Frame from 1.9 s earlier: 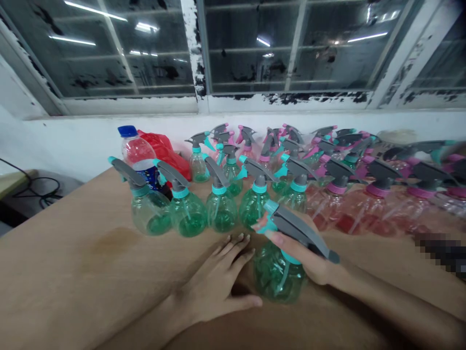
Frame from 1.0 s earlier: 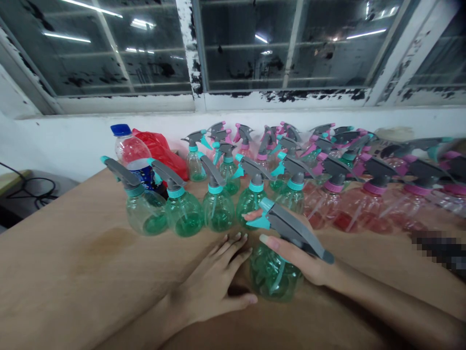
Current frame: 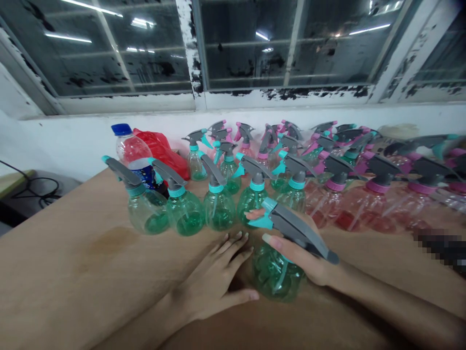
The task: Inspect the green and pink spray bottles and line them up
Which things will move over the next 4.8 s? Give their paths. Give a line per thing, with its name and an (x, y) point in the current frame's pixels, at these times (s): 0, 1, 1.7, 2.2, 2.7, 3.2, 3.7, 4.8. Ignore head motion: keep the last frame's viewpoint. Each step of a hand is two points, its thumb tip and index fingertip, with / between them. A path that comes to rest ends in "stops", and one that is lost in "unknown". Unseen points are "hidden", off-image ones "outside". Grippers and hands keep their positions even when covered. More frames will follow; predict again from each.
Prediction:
green spray bottle with grey and teal trigger: (280, 259) (282, 259) (280, 258) (280, 258) (280, 259) (281, 259) (250, 272) (81, 225)
green spray bottle with grey and teal trigger: (146, 203) (146, 203) (146, 203) (146, 203) (146, 203) (146, 203) (146, 203) (132, 213)
left hand: (258, 300)/(254, 249) (259, 302)/(254, 251) (260, 301)/(253, 250) (259, 302)/(254, 251) (259, 301)/(255, 250) (258, 309)/(256, 246) (263, 326)/(245, 245) (91, 233)/(86, 208)
right hand: (266, 241)/(252, 219) (266, 241)/(258, 231) (266, 240)/(255, 217) (264, 238)/(256, 228) (265, 241)/(255, 219) (266, 240)/(257, 217) (233, 251)/(230, 226) (115, 190)/(135, 182)

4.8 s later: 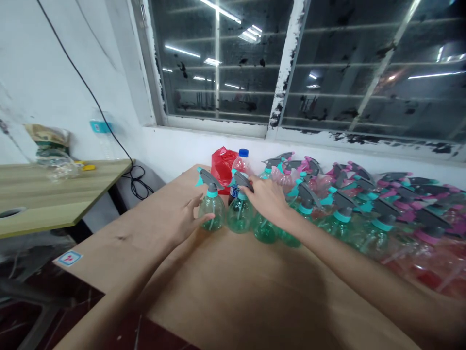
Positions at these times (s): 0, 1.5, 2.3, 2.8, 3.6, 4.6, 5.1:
green spray bottle with grey and teal trigger: (240, 206) (390, 295) (403, 288) (399, 282) stops
left hand: (214, 212)/(204, 194) outside/(375, 276) (346, 314)/(336, 261) (347, 314)/(333, 267) (342, 312)/(333, 271) stops
right hand: (243, 187)/(248, 184) (406, 281)/(382, 250) (396, 258)/(394, 262) (389, 258)/(381, 242) (395, 263)/(384, 250) (390, 255)/(375, 240) (391, 255)/(379, 247)

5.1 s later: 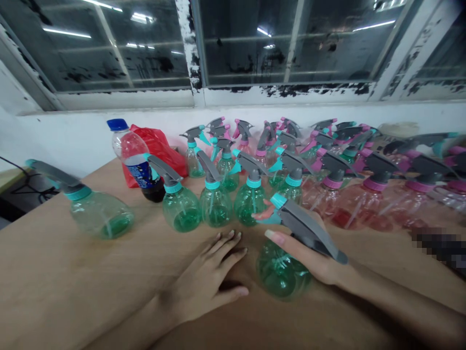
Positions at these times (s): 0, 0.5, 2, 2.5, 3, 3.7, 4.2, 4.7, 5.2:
green spray bottle with grey and teal trigger: (285, 257) (284, 252) (286, 252) (286, 252) (287, 252) (276, 268) (169, 293) (129, 246) (137, 217)
left hand: (248, 294)/(247, 251) (247, 286)/(247, 250) (247, 295)/(247, 251) (248, 295)/(247, 251) (248, 296)/(247, 252) (251, 308)/(245, 246) (179, 337)/(172, 258) (128, 269)/(115, 237) (136, 233)/(125, 213)
right hand: (267, 234)/(261, 225) (270, 228)/(261, 215) (270, 230)/(260, 213) (270, 230)/(259, 211) (272, 230)/(265, 221) (255, 242)/(249, 221) (105, 292)/(134, 241) (91, 223)/(103, 197) (153, 179)/(163, 167)

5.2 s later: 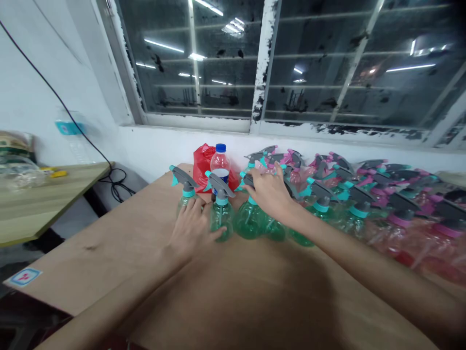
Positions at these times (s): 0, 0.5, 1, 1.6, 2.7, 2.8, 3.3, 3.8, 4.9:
green spray bottle with grey and teal trigger: (250, 211) (264, 236) (324, 276) (378, 291) (366, 276) (365, 276) (368, 278) stops
left hand: (223, 225)/(215, 208) (250, 263)/(239, 231) (347, 321)/(320, 269) (373, 349)/(338, 261) (342, 315)/(323, 259) stops
right hand: (246, 185)/(250, 177) (258, 207)/(262, 197) (367, 289)/(348, 239) (389, 258)/(375, 250) (369, 247)/(352, 227) (367, 247)/(351, 232) (370, 246)/(357, 234) (370, 248)/(356, 230) (375, 246)/(353, 228)

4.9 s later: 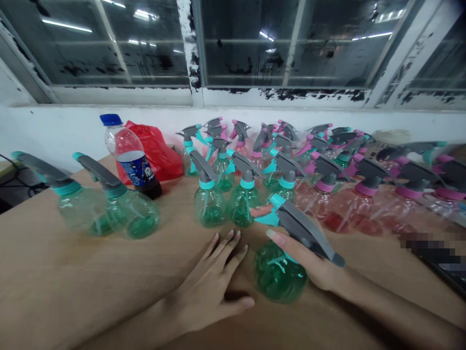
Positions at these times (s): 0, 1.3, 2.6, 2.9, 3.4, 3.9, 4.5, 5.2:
green spray bottle with grey and teal trigger: (282, 261) (285, 260) (287, 260) (286, 262) (283, 263) (210, 276) (159, 242) (174, 209)
left hand: (254, 305)/(250, 246) (254, 306)/(248, 248) (253, 305)/(249, 247) (252, 307)/(249, 248) (254, 312)/(252, 249) (228, 306)/(212, 248) (161, 257)/(146, 229) (175, 218)/(158, 196)
right hand: (269, 236)/(257, 215) (271, 236)/(262, 222) (269, 234)/(266, 231) (268, 237)/(260, 228) (268, 242)/(260, 220) (176, 259)/(173, 236) (138, 227)/(153, 203) (195, 173)/(211, 171)

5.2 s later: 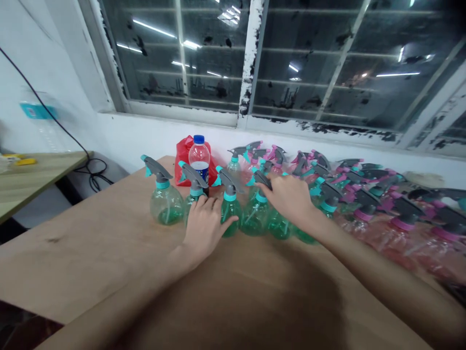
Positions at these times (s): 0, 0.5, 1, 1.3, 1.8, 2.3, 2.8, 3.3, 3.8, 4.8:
green spray bottle with grey and teal trigger: (256, 208) (272, 242) (306, 266) (331, 274) (337, 270) (331, 261) (331, 261) (332, 263) stops
left hand: (236, 216)/(224, 196) (273, 274)/(256, 236) (327, 317)/(304, 263) (355, 329)/(325, 262) (324, 320)/(301, 255) (314, 310)/(301, 257) stops
right hand: (260, 183)/(268, 184) (281, 216)/(290, 214) (332, 273)/(324, 248) (343, 252)/(332, 235) (346, 237)/(335, 241) (338, 232)/(329, 221) stops

